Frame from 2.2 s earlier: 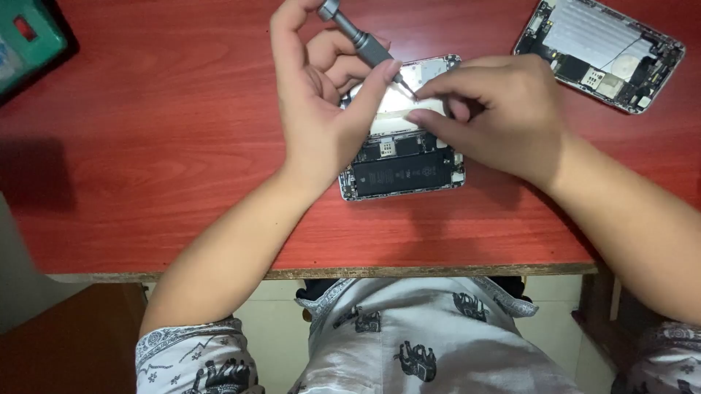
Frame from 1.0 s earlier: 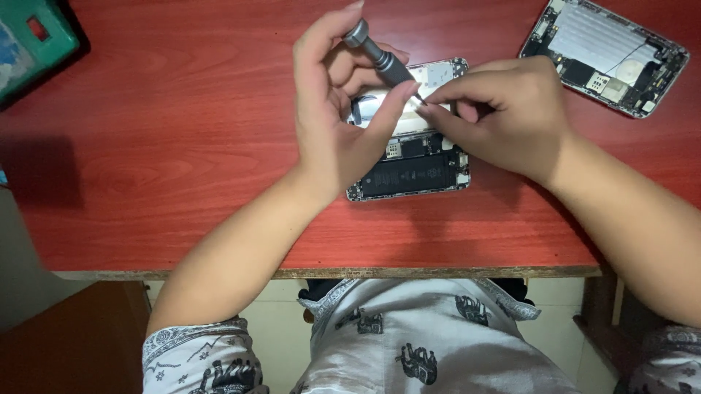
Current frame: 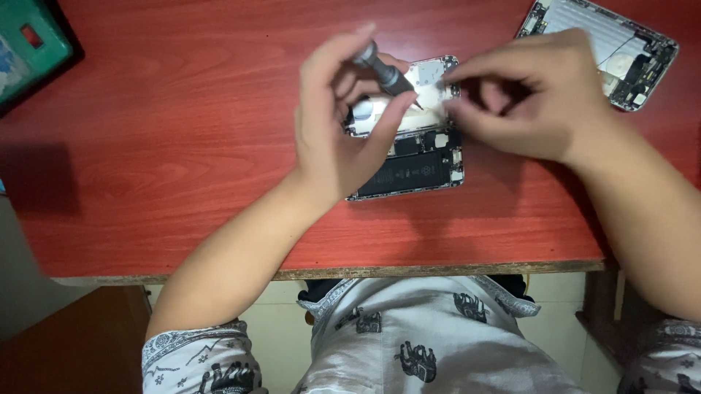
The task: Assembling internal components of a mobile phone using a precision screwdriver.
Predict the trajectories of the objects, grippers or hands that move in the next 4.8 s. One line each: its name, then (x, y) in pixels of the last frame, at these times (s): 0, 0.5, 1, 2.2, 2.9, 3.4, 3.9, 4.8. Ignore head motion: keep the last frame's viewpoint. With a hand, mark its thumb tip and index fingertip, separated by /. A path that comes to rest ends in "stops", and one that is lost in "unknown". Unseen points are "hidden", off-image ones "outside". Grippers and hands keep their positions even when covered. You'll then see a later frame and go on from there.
gray precision screwdriver: (388, 74) (417, 165) hidden hidden hidden (466, 197) (328, 37) (371, 68)
left hand: (413, 97)/(366, 36) (449, 170)/(446, 149) (471, 187)/(484, 165) (480, 189)/(495, 191) (472, 193)/(499, 222) (469, 204)/(506, 220) (338, 48)/outside (380, 89)/(362, 22)
right hand: (440, 100)/(442, 79) (476, 121)/(504, 123) (468, 128)/(502, 123) (470, 127)/(500, 124) (473, 128)/(500, 128) (463, 120)/(508, 125) (447, 134)/(502, 135) (438, 120)/(443, 115)

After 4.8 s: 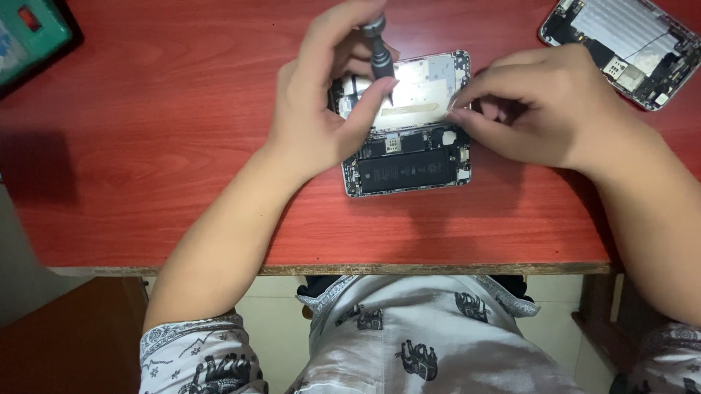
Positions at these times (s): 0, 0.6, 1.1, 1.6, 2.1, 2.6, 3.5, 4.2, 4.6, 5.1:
gray precision screwdriver: (381, 60) (389, 68) (405, 93) (403, 89) (386, 70) (365, 54) (341, 41) (412, 160) (436, 156) (441, 158)
left hand: (389, 83)/(374, 11) (412, 91)/(364, 14) (419, 112)/(392, 50) (418, 109)/(387, 49) (410, 92)/(355, 18) (387, 71)/(317, 4) (350, 56)/outside (451, 155)/(466, 136) (457, 161)/(474, 129) (457, 162)/(475, 132)
right hand: (447, 116)/(453, 111) (412, 124)/(424, 116) (414, 120)/(436, 125) (416, 128)/(426, 117) (417, 122)/(428, 114) (431, 117)/(435, 96) (450, 116)/(469, 114) (460, 131)/(489, 132) (485, 126)/(491, 128) (491, 126)/(493, 130)

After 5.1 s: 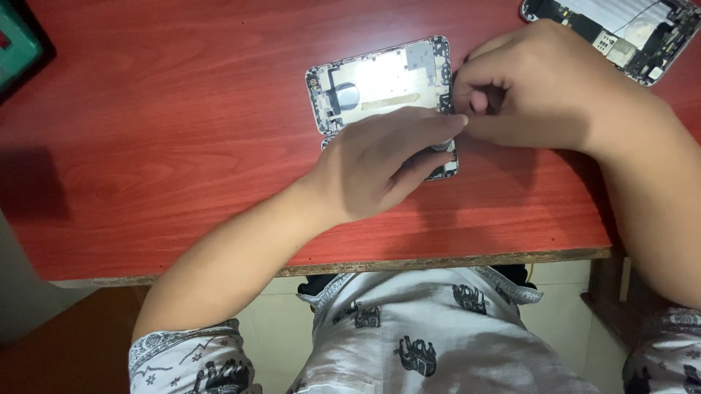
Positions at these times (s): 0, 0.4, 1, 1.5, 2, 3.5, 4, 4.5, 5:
gray precision screwdriver: (423, 152) (424, 149) (420, 143) (417, 138) (378, 54) (387, 86) (388, 90) (391, 90) (412, 105)
left hand: (440, 155)/(456, 123) (456, 163)/(471, 160) (471, 179)/(469, 195) (435, 131)/(463, 107) (396, 75)/(360, 5) (401, 105)/(358, 54) (403, 107)/(364, 58) (404, 107)/(369, 53) (417, 119)/(419, 75)
right hand: (477, 114)/(479, 118) (475, 118)/(480, 119) (460, 117)/(482, 119) (448, 116)/(490, 113) (440, 125)/(481, 121) (416, 108)/(428, 107) (422, 114)/(433, 113) (422, 116)/(432, 115) (438, 120)/(447, 127)

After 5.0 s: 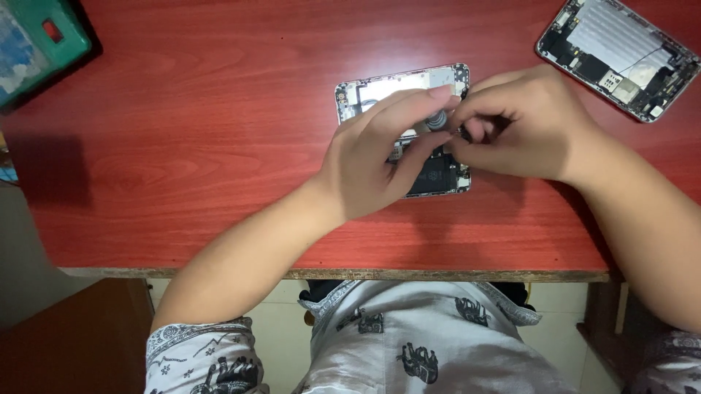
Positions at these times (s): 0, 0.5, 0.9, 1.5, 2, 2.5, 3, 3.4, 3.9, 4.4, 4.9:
gray precision screwdriver: (435, 121) (399, 83) (398, 82) hidden hidden (474, 185) (450, 186) hidden hidden hidden (408, 81)
left hand: (438, 135)/(445, 95) (419, 99)/(378, 38) (417, 98)/(368, 34) (473, 177)/(492, 151) (473, 173)/(502, 173) (484, 181)/(513, 202) (503, 204)/(502, 216) (488, 183)/(501, 206) (492, 188)/(500, 206) (481, 181)/(503, 196) (417, 98)/(394, 37)
right hand: (455, 138)/(464, 144) (468, 138)/(459, 112) (473, 131)/(494, 139) (494, 128)/(490, 131) (503, 131)/(492, 131) (483, 128)/(507, 131) (492, 127)/(494, 135) (500, 136)/(488, 136) (494, 136)/(492, 140) (503, 136)/(487, 135) (467, 134)/(489, 134)

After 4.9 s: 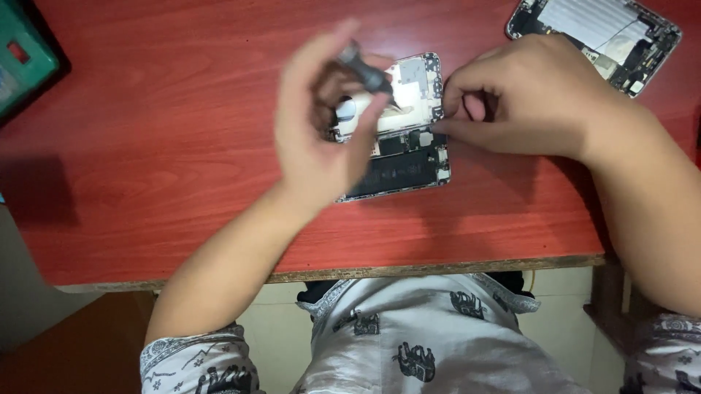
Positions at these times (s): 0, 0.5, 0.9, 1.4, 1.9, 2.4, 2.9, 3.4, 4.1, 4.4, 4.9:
gray precision screwdriver: (371, 77) (360, 65) (355, 64) (349, 65) (347, 68) (351, 71) (348, 77) (349, 122) (347, 114) (347, 115) hidden
left hand: (385, 93)/(349, 33) (372, 82)/(343, 17) (376, 79)/(310, 14) (372, 77)/(302, 14) (371, 80)/(297, 19) (374, 84)/(300, 23) (375, 93)/(303, 36) (373, 138)/(343, 103) (367, 129)/(332, 86) (369, 128)/(334, 86) (380, 150)/(365, 123)
right hand: (444, 126)/(467, 123) (442, 122)/(465, 121) (399, 117)/(410, 113) (400, 110)/(412, 113) (402, 114)/(413, 103) (403, 116)/(416, 107) (421, 118)/(424, 91) (437, 131)/(469, 134) (437, 130)/(467, 133) (437, 131)/(467, 132) (442, 134)/(478, 132)

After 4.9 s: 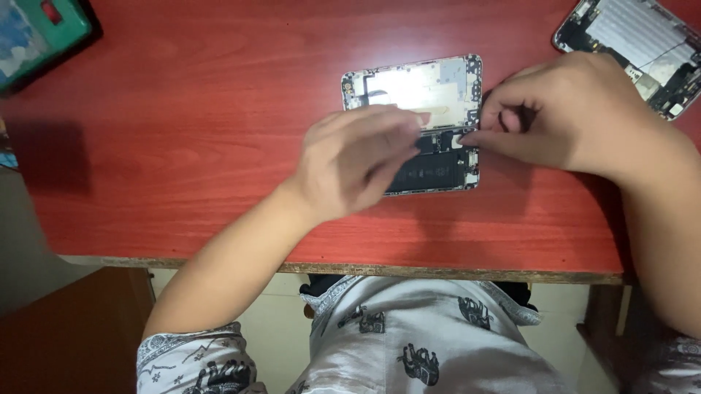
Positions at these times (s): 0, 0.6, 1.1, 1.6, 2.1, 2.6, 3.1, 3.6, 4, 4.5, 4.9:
gray precision screwdriver: hidden hidden (365, 168) (361, 170) (366, 78) (405, 19) (406, 50) (391, 51) (373, 40) (381, 103) (398, 106)
left hand: (414, 148)/(410, 119) (439, 170)/(430, 176) (416, 141)/(421, 161) (402, 135)/(418, 149) (386, 92)/(338, 28) (376, 18)/outside (347, 29)/outside (338, 28)/outside (389, 71)/outside (389, 124)/(381, 67) (403, 123)/(399, 75)
right hand: (473, 138)/(511, 140) (472, 139)/(506, 141) (470, 139)/(507, 141) (468, 141)/(505, 141) (476, 143)/(489, 138) (448, 66)/(459, 65) (506, 30)/(467, 85) (453, 69)/(452, 86) (428, 114)/(432, 85) (439, 201)/(428, 126) (439, 202)/(438, 133)

